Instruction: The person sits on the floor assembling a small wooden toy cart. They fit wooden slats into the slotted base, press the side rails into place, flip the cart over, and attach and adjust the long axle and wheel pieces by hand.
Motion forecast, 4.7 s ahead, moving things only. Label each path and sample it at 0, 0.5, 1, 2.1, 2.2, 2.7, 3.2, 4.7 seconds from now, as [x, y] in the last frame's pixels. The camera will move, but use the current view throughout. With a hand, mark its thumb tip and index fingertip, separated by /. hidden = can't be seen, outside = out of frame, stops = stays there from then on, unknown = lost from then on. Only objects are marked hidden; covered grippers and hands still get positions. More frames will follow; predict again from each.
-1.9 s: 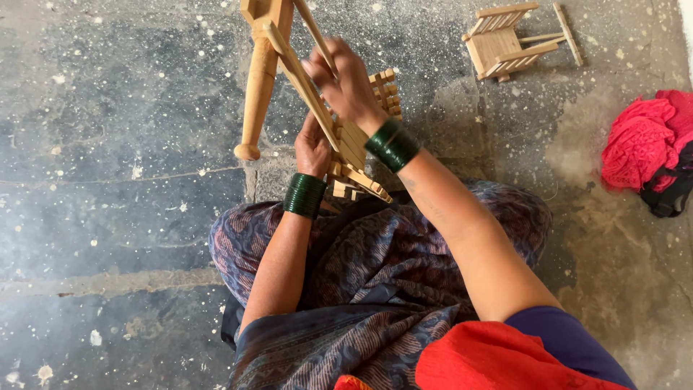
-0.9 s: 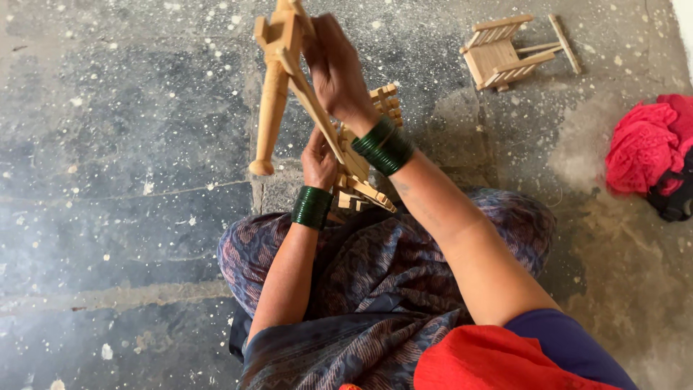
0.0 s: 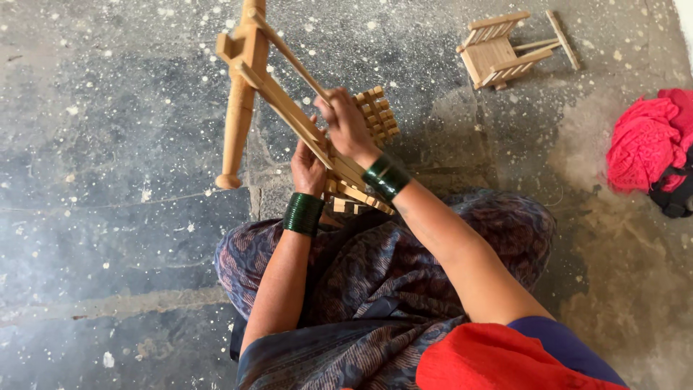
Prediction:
large wooden toy cart: [337, 158] [335, 154] [340, 145] [337, 142] [336, 143] [349, 141] [344, 110] [355, 135]
small scrap of sandpaper: hidden hidden [321, 65] [398, 71] [401, 77] [330, 104] hidden hidden
left hand: [326, 145]/[314, 120] [331, 147]/[317, 122] [335, 148]/[320, 119] [327, 144]/[314, 117] [326, 142]/[312, 117] [342, 146]/[327, 121] [351, 149]/[343, 127] [352, 158]/[334, 133]
right hand: [322, 103]/[318, 106] [309, 82]/[294, 68] [326, 77]/[315, 64] [409, 77]/[404, 48] [413, 82]/[408, 53] [337, 100]/[332, 95] [290, 170]/[271, 168] outside

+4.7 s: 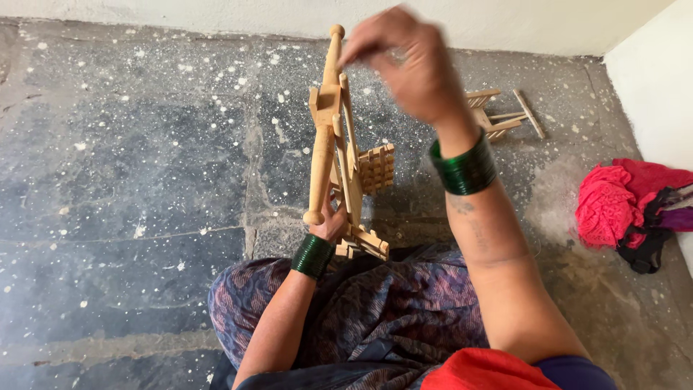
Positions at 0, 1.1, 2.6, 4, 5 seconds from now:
large wooden toy cart: [348, 184] [348, 181] [344, 192] [343, 165] [355, 174]
small scrap of sandpaper: hidden [355, 58] hidden hidden [411, 181]
left hand: [344, 206]/[328, 181] [342, 210]/[327, 181] [348, 246]/[311, 185] [322, 209]/[296, 178] [309, 203]/[313, 177]
right hand: [351, 56]/[348, 64] [359, 51]/[350, 49] [379, 157]/[370, 157] [400, 182]/[394, 177] [414, 183]/[410, 178]

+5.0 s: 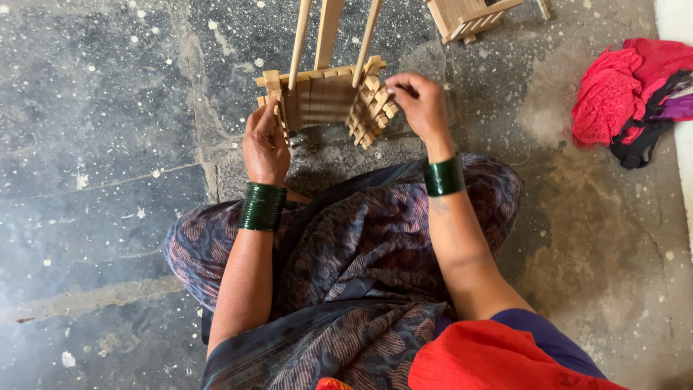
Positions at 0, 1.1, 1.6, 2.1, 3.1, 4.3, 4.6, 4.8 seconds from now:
small scrap of sandpaper: [389, 90] [381, 88] [398, 91] [393, 95] [401, 113] [399, 108] [402, 108] hidden
right hand: [393, 91]/[387, 87] [385, 83]/[380, 82] [400, 89]/[397, 82] [393, 95]/[390, 86] [403, 109]/[402, 100] [404, 104]/[400, 102] [410, 106]/[407, 102] [398, 112]/[397, 102]

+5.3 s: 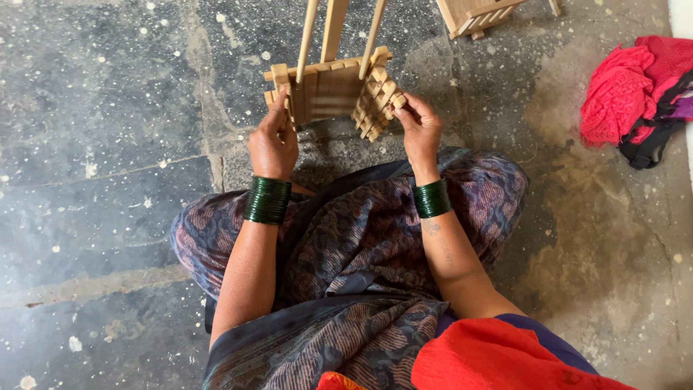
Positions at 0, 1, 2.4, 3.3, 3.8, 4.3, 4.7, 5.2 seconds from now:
left hand: [283, 121]/[280, 91] [293, 130]/[292, 88] [292, 136]/[291, 90] [294, 137]/[291, 89] [296, 131]/[292, 89] [297, 130]/[294, 88] [298, 130]/[294, 89] [294, 122]/[290, 82]
right hand: [398, 108]/[403, 92] [311, 117]/[308, 111] [314, 133]/[310, 128] [311, 143]/[309, 138] [313, 114]/[309, 108] [312, 115]/[307, 110] [338, 122]/[334, 124] [335, 102]/[329, 91]

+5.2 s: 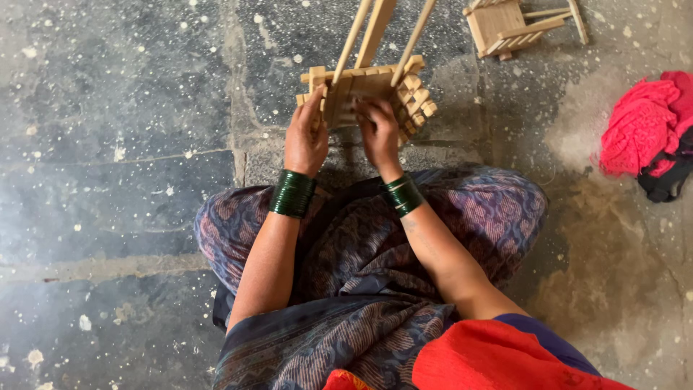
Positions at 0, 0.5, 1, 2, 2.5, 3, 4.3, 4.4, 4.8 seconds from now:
large wooden toy cart: [362, 83] [362, 83] [361, 85] [359, 83] [359, 81] [353, 77] [356, 104] [356, 106] [355, 115]
left hand: [317, 125]/[318, 86] [318, 130]/[318, 88] [319, 130]/[321, 88] [318, 123]/[317, 83] [314, 123]/[317, 83] [318, 123]/[284, 89] [312, 120]/[304, 118] [313, 119]/[306, 121] [315, 112]/[311, 113]
right hand: [358, 109]/[353, 98] [358, 113]/[353, 91] [363, 120]/[357, 99] [358, 130]/[355, 123] [432, 112]/[441, 98] [392, 110]/[396, 100] [394, 125]/[396, 130] [394, 126]/[395, 131] [395, 118]/[399, 134]

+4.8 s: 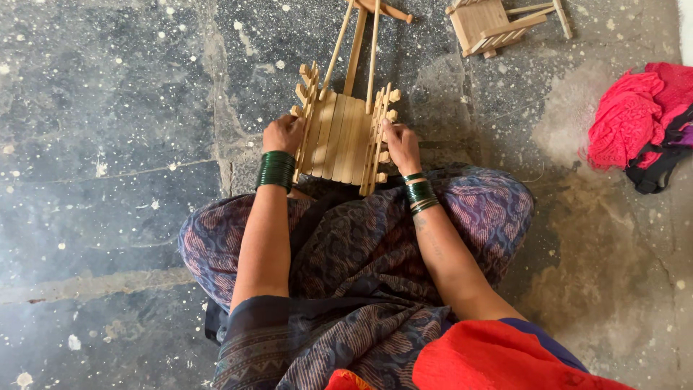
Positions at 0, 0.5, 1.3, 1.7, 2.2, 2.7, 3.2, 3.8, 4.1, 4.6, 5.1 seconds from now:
large wooden toy cart: [343, 117] [344, 116] [362, 106] [372, 66] [374, 65] [365, 104] [353, 102] [315, 104] [316, 105] [313, 106] [335, 103]
left hand: [302, 116]/[299, 116] [301, 148]/[279, 130] [349, 138]/[326, 114] [397, 164]/[390, 108] [389, 161]/[387, 111] [325, 131]/[297, 104] [366, 163]/[357, 131] [311, 159]/[314, 145] [312, 153]/[313, 141] [281, 152]/[291, 137] [309, 144]/[315, 136]
right hand: [383, 119]/[388, 134] [383, 123]/[385, 127] [405, 118]/[400, 119] [412, 115]/[399, 113] [416, 119]/[402, 118] [407, 117]/[398, 119] [381, 124]/[381, 115] [356, 133]/[352, 125] [371, 123]/[375, 96] [353, 139]/[360, 118] [376, 136]/[382, 118]

